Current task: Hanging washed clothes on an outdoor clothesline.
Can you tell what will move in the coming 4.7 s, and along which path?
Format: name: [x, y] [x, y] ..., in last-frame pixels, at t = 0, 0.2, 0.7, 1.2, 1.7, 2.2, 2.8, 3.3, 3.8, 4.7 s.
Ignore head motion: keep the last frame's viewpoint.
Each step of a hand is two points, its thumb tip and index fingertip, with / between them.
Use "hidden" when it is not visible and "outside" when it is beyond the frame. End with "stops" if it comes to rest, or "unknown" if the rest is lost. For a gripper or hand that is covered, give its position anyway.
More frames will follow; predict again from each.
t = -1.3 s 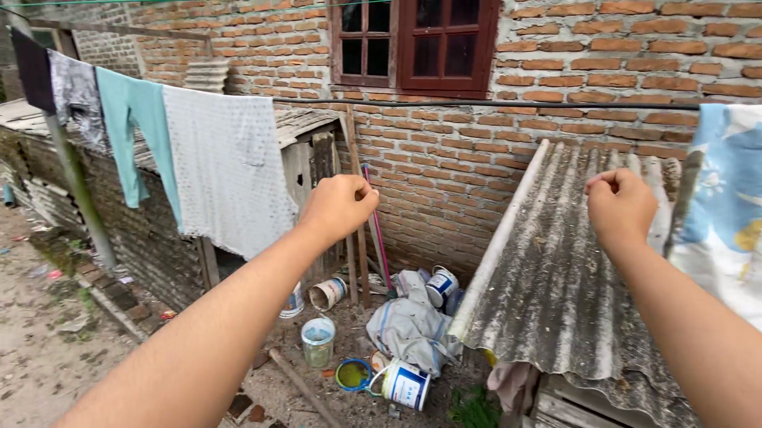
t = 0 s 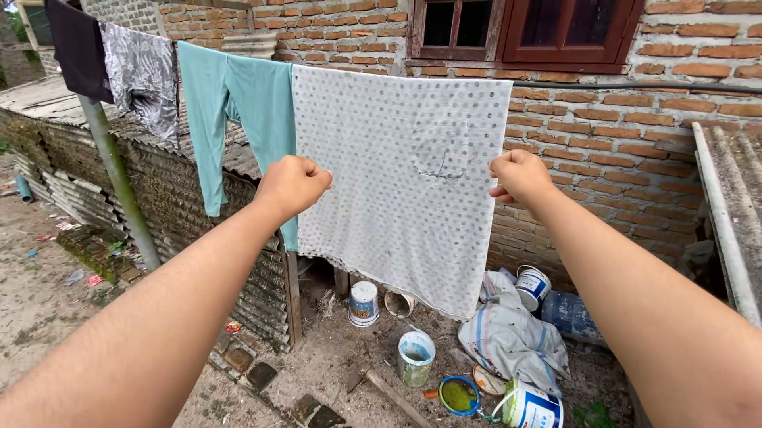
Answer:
white polka-dot cloth: [395, 184] [391, 178] [385, 172] [460, 196] [626, 249] outside outside stops
teal pants: [238, 107] [238, 107] [238, 107] [238, 107] [238, 107] [238, 107] [238, 107] [238, 107] [257, 113] [409, 136]
left hand: [328, 176]/[321, 186] [334, 157]/[327, 167] [333, 136]/[326, 129] [401, 124]/[396, 123] [522, 105]/[510, 106] [575, 110]/[551, 134] [505, 123]/[499, 106] [348, 142]/[337, 130] [312, 125]/[313, 116] [362, 91]/[358, 75]
right hand: [495, 162]/[490, 168] [497, 154]/[517, 148] [534, 118]/[538, 121] [742, 135]/[732, 142] outside outside outside [443, 124]/[443, 131] [378, 136]/[378, 141] [553, 96]/[549, 97]

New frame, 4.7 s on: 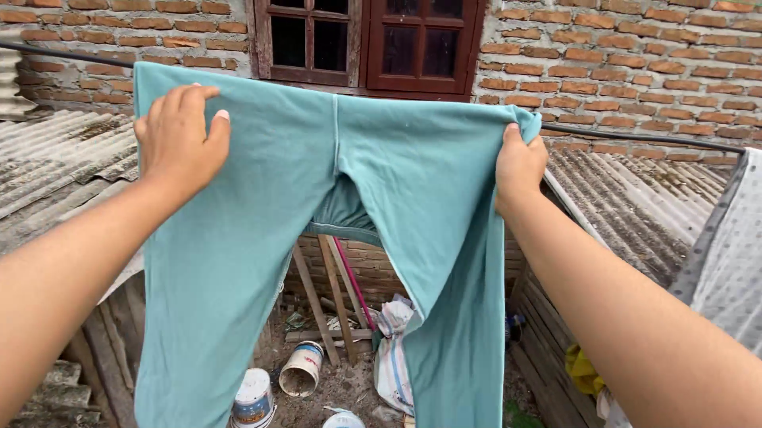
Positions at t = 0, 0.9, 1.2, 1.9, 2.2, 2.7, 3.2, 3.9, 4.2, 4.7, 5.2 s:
teal pants: [333, 190] [570, 273] stops
navy pants with white pockets: hidden hidden hidden outside outside outside outside outside outside outside [185, 355]
left hand: [223, 116]/[211, 88] [442, 204]/[427, 193] [533, 310]/[513, 312] outside outside outside outside outside outside outside outside
right hand: [509, 123]/[498, 124] [701, 227]/[693, 232] [730, 357]/[722, 363] outside outside outside outside outside outside [589, 388]/[600, 374] [349, 264]/[406, 218]

